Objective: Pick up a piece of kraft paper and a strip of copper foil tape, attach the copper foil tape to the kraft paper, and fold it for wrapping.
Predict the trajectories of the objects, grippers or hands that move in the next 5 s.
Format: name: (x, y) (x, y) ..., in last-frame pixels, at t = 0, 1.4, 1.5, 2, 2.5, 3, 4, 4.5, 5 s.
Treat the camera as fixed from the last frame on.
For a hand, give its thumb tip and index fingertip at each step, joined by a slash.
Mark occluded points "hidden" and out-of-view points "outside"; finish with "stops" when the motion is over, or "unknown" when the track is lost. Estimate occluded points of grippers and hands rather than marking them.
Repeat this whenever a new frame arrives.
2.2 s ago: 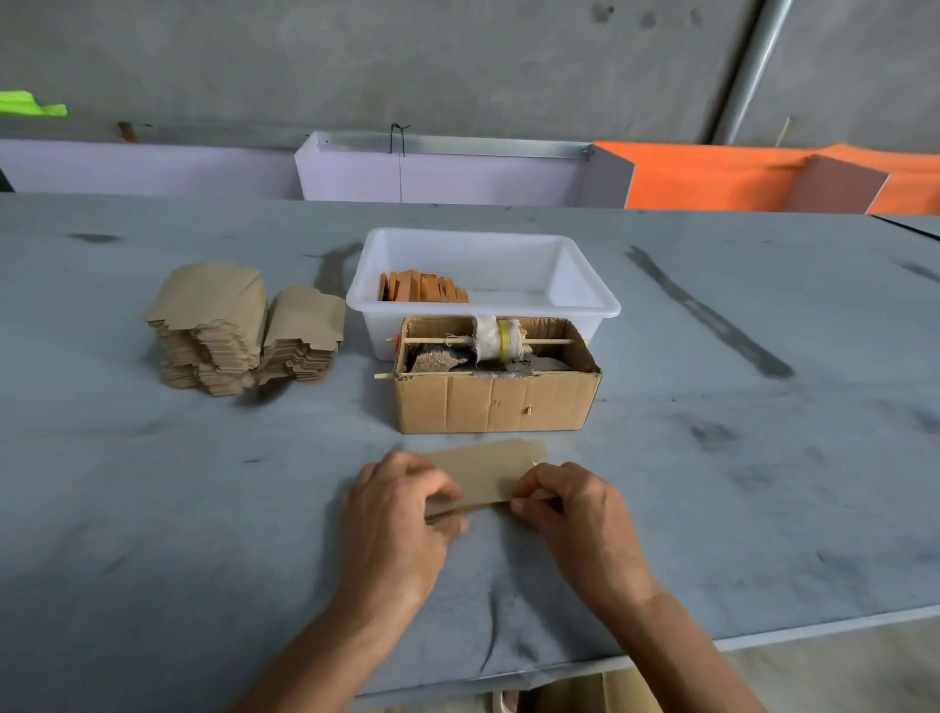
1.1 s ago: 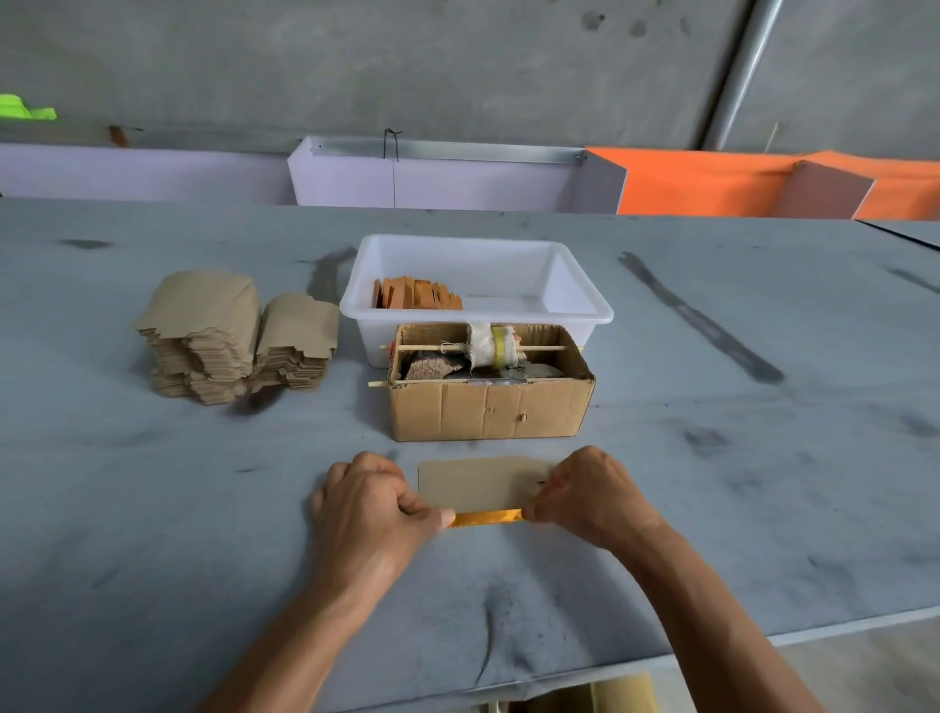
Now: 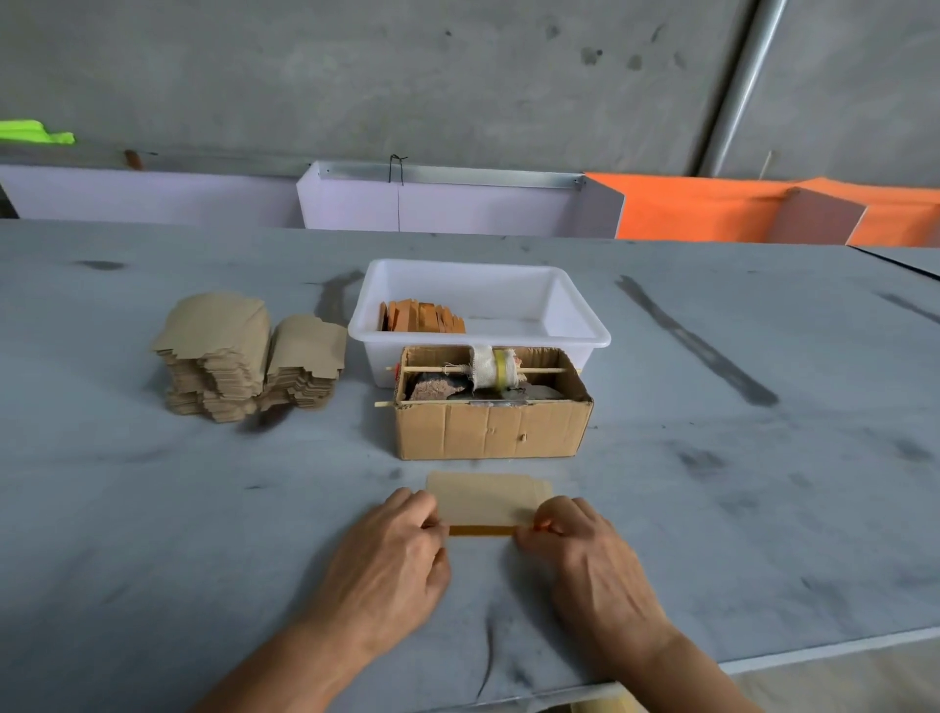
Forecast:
gold foil and kraft paper box blank: (486, 503) (474, 516) (474, 515) (474, 520) (476, 521) (474, 522) (473, 497) (472, 501) (472, 489)
left hand: (458, 550)/(448, 552) (439, 480)/(442, 479) (441, 482)/(444, 480) (440, 483)/(453, 479) (416, 531)/(445, 517) (409, 511)/(451, 502) (437, 511)/(446, 475) (440, 503)/(441, 498) (435, 495)/(413, 472)
right hand: (532, 552)/(529, 565) (509, 471)/(496, 472) (508, 474)/(497, 475) (516, 489)/(510, 500) (521, 486)/(487, 488) (530, 506)/(500, 503) (510, 519)/(519, 495) (516, 505)/(513, 511) (514, 488)/(529, 480)

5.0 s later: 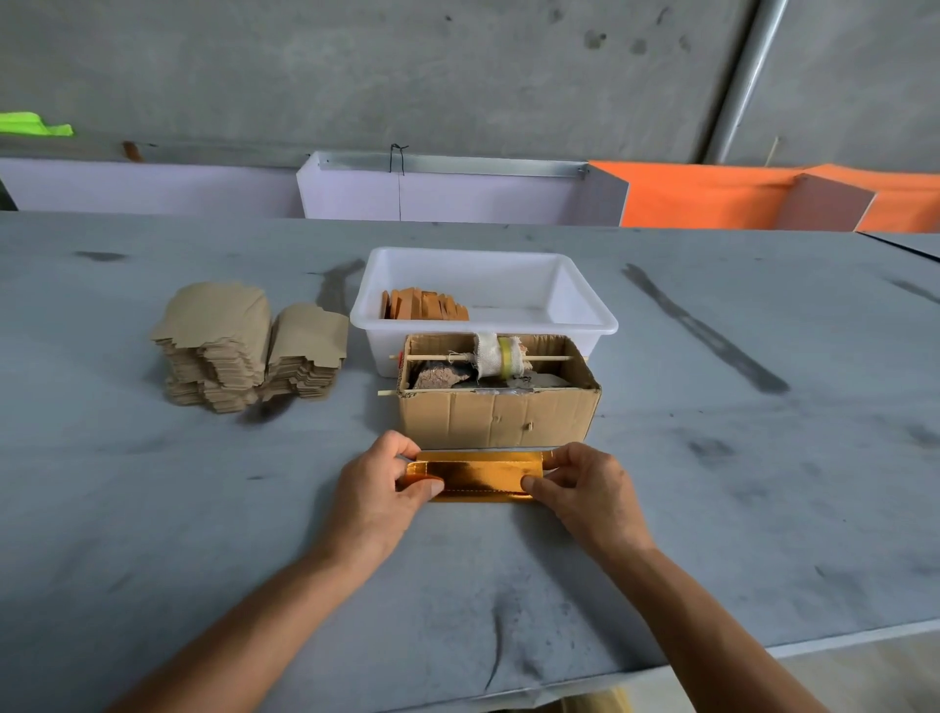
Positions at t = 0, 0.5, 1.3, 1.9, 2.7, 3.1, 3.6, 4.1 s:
gold foil and kraft paper box blank: (479, 476) (480, 478) (492, 469) (495, 472) (492, 449) (490, 446) (511, 438) (505, 441)
left hand: (442, 482)/(419, 459) (446, 484)/(423, 451) (450, 450)/(436, 425) (461, 491)/(467, 436) (452, 458)/(450, 437) (455, 444)/(463, 438) (467, 434)/(445, 402) (450, 460)/(464, 443)
right hand: (521, 475)/(536, 467) (518, 478)/(538, 454) (531, 459)/(547, 459) (533, 454)/(544, 435) (526, 460)/(516, 435) (525, 442)/(520, 470) (527, 443)/(542, 452) (524, 457)/(522, 459)

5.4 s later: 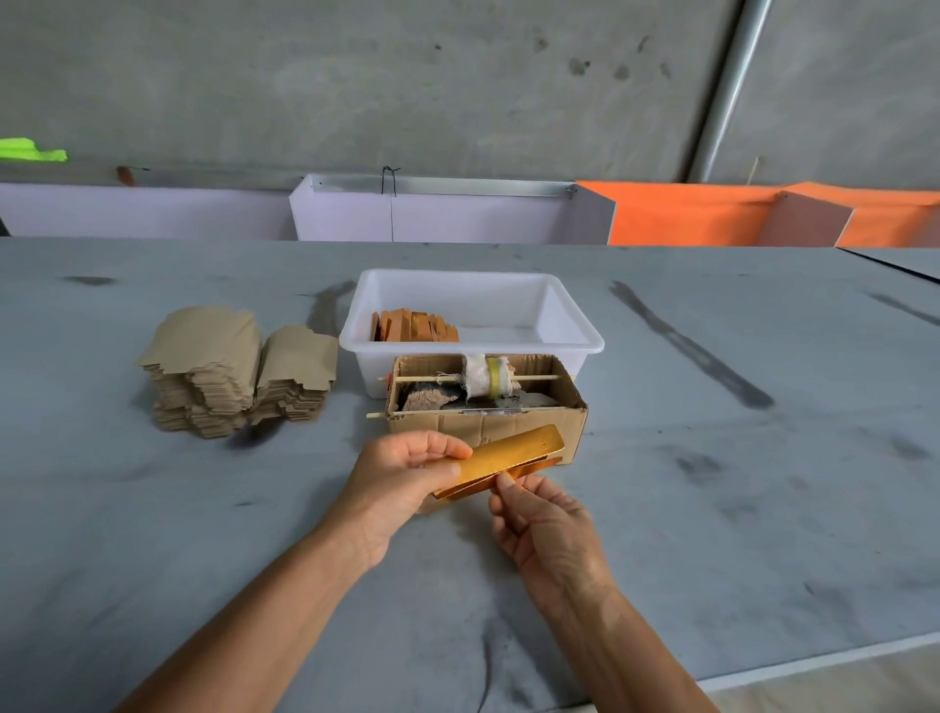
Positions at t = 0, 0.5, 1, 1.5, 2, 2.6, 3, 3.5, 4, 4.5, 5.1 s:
gold foil and kraft paper box blank: (495, 462) (496, 463) (489, 461) (478, 454) (461, 443) stops
left hand: (465, 473)/(471, 458) (472, 490)/(468, 436) (479, 478)/(458, 463) (434, 440)/(438, 450) (457, 448)/(459, 454) (446, 450)/(446, 459) (445, 446)/(446, 457) (449, 451)/(446, 461) (450, 452)/(446, 459) (450, 450)/(447, 457) (451, 445)/(449, 444)
right hand: (490, 482)/(494, 486) (497, 480)/(497, 483) (497, 475)/(503, 480) (514, 464)/(510, 471) (497, 461)/(492, 464) (536, 372)/(526, 386) (507, 382)/(530, 386) (491, 398)/(516, 386) (494, 401)/(517, 382) (496, 401)/(507, 387) (506, 398)/(514, 383)

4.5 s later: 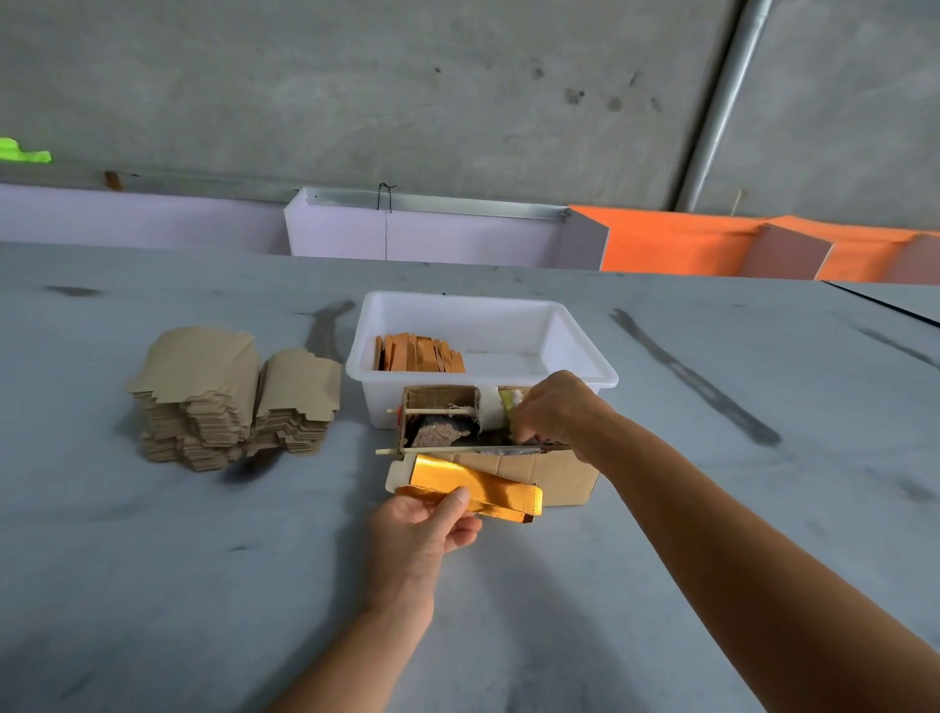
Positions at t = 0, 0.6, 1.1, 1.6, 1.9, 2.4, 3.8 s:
right hand: (511, 438)/(520, 422) (522, 436)/(532, 421) (516, 441)/(524, 418) (518, 460)/(542, 444) (519, 462)/(542, 453) (519, 464)/(540, 464) (490, 523)/(493, 507)

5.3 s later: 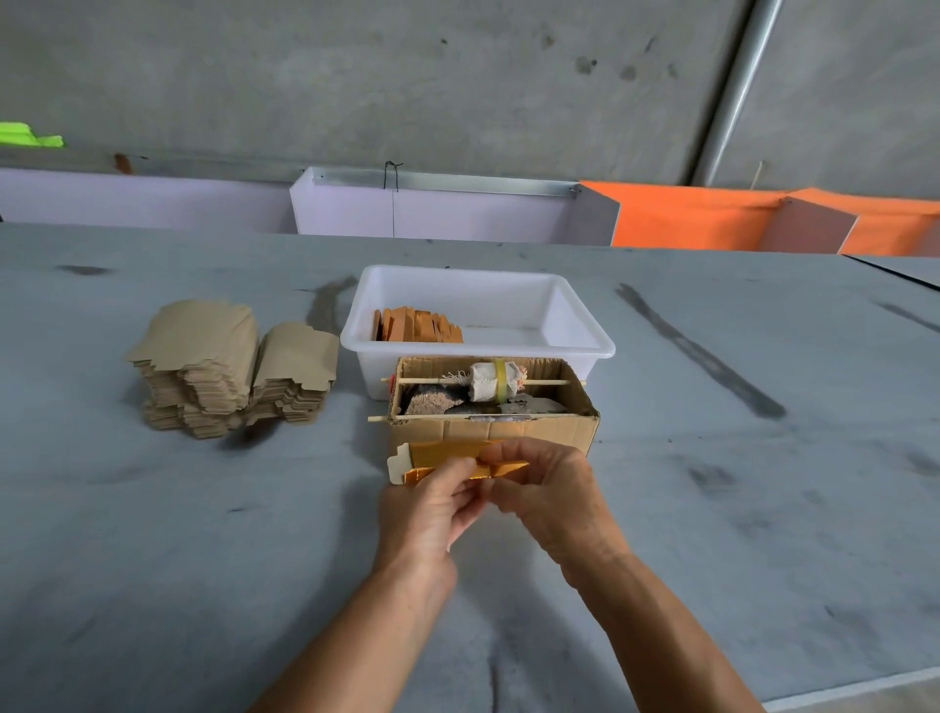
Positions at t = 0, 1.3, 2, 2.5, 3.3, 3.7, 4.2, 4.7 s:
gold foil and kraft paper box blank: (452, 460) (471, 454) (496, 467) (497, 480) (506, 480) (505, 469) (475, 384) (434, 279)
left hand: (474, 464)/(474, 462) (482, 445)/(464, 448) (513, 466)/(491, 464) (510, 481)/(485, 472) (483, 490)/(469, 481) (479, 474)/(441, 456) (422, 378)/(426, 385) (408, 312)/(399, 300)
right hand: (478, 485)/(473, 459) (476, 485)/(528, 425) (503, 488)/(532, 457) (517, 507)/(512, 491) (508, 469)/(523, 484) (503, 457)/(526, 465) (503, 383)/(506, 383) (426, 304)/(423, 300)

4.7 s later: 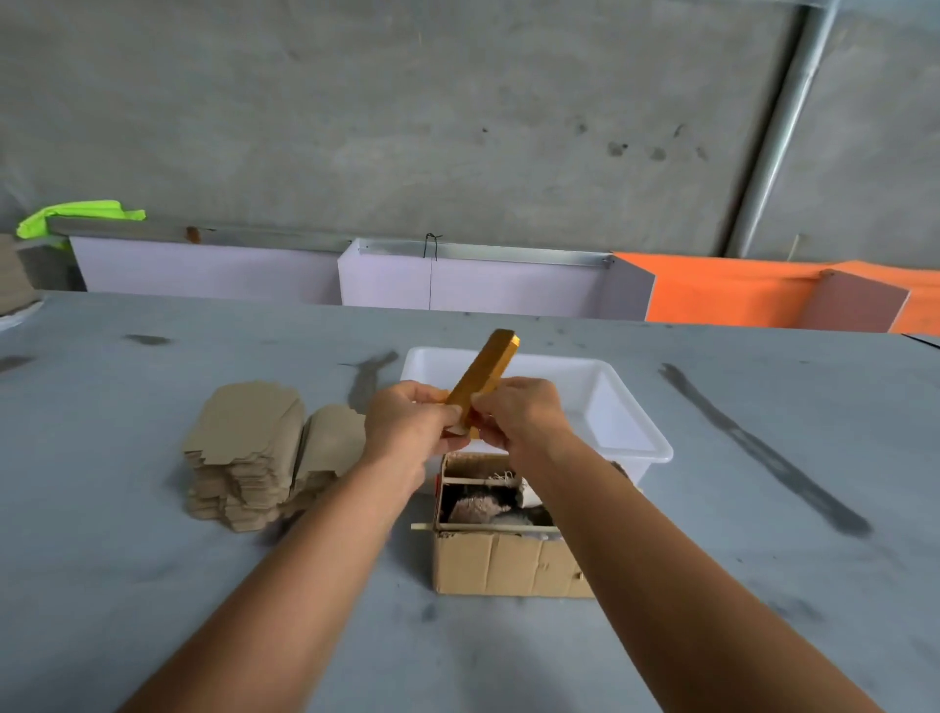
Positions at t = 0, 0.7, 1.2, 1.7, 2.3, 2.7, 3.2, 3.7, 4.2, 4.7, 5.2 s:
gold foil and kraft paper box blank: (482, 376) (439, 402) stops
gold foil and kraft paper box blank: (335, 438) (335, 438) (335, 438) (335, 429) (354, 405) (438, 470) (521, 542) (521, 665) (518, 651) (517, 657) (532, 665)
left hand: (455, 411)/(447, 400) (418, 420)/(433, 424) (313, 444)/(322, 400) (260, 449)/(279, 405) (298, 417)/(269, 382) (368, 425)/(363, 414) (446, 554)/(461, 560) outside (469, 678)/(460, 680) (472, 671)/(458, 690) (495, 707)/outside
right hand: (473, 402)/(471, 399) (453, 413)/(457, 412) (348, 442)/(341, 434) (329, 465)/(328, 470) (374, 390)/(367, 397) (483, 450)/(483, 444) (588, 546)/(586, 549) outside (570, 682)/(568, 693) (571, 685)/(579, 693) (584, 688)/(569, 697)

